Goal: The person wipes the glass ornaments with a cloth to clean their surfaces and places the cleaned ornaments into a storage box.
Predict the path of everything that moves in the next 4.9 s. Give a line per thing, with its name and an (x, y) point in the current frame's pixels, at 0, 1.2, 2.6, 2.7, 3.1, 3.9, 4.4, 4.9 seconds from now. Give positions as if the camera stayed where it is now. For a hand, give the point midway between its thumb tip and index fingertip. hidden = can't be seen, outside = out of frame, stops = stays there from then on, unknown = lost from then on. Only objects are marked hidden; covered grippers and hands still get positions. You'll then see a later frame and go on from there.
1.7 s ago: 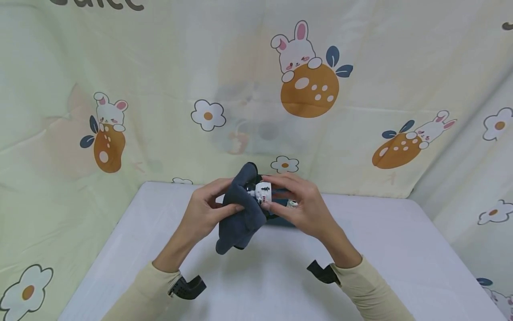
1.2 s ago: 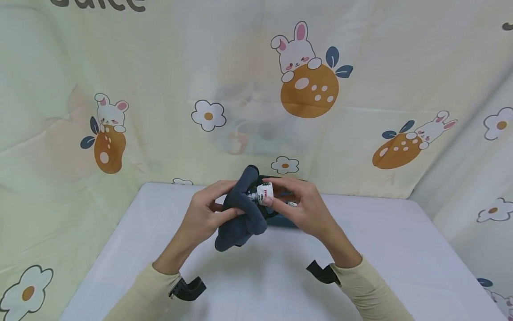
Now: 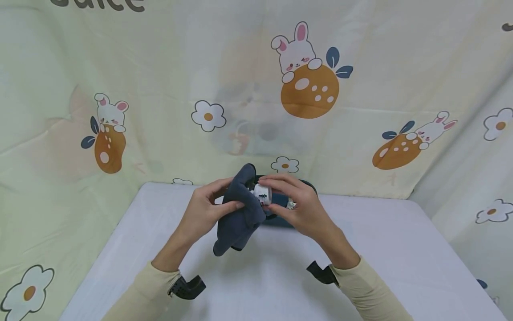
small glass snow globe with white base: (258, 194) (261, 192) (266, 187) (264, 188) (258, 189) (261, 186) (255, 185) (258, 188)

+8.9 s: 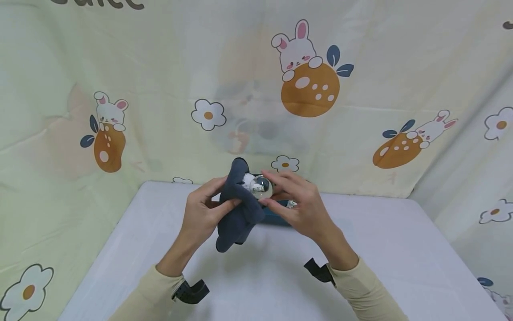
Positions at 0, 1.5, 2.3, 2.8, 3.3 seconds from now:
dark blue-gray cloth: (238, 207) (232, 217) (202, 231) (191, 235) (181, 237)
small glass snow globe with white base: (258, 185) (261, 191) (267, 187) (268, 191) (267, 192)
left hand: (247, 189) (244, 196) (219, 208) (210, 213) (205, 215)

